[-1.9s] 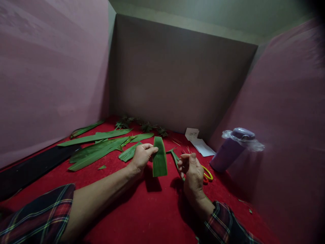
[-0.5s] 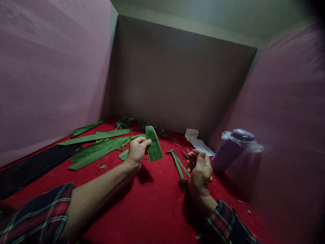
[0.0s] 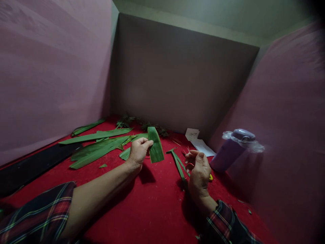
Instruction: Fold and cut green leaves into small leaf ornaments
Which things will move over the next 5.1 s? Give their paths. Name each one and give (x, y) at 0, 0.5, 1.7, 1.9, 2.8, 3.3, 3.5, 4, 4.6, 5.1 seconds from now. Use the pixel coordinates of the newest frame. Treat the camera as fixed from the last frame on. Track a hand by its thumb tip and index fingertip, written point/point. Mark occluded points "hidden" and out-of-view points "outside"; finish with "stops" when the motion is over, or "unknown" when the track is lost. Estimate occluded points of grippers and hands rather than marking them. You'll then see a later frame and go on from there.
cut green leaf piece: (155, 145) (161, 152) (170, 159) (170, 159) (166, 152) (167, 156) (168, 159) stops
left hand: (155, 141)/(150, 145) (162, 148)/(157, 151) (169, 157)/(165, 161) (168, 158)/(165, 161) (163, 150)/(160, 154) (166, 154)/(162, 158) (168, 157)/(164, 160) (165, 152)/(161, 157) stops
right hand: (201, 152)/(192, 153) (193, 152)/(183, 155) (175, 158)/(176, 167) (176, 157)/(176, 167) (192, 142)/(187, 147) (177, 152)/(175, 154) (172, 154)/(171, 157) (170, 150)/(169, 158) (176, 151)/(170, 160) (170, 153)/(169, 161)

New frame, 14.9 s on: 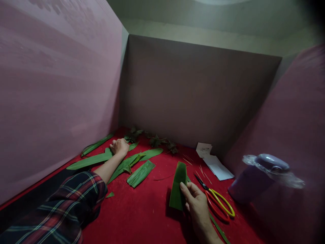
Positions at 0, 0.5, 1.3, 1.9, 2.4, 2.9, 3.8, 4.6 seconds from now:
left hand: (126, 144)/(127, 144) (126, 143)/(127, 144) (126, 143)/(127, 144) (127, 143)/(126, 144) (127, 142)/(126, 143) (127, 142)/(126, 143) (124, 141)/(126, 142) (136, 129)/(137, 130)

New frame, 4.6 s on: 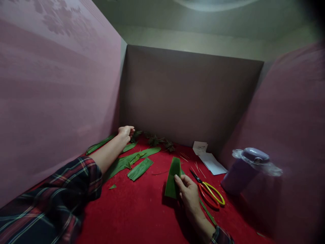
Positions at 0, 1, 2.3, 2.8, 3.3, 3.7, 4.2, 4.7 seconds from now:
left hand: (136, 129)/(136, 130) (175, 175)/(171, 177) (175, 177)/(170, 179) (175, 181)/(171, 181) (175, 177)/(170, 179) stops

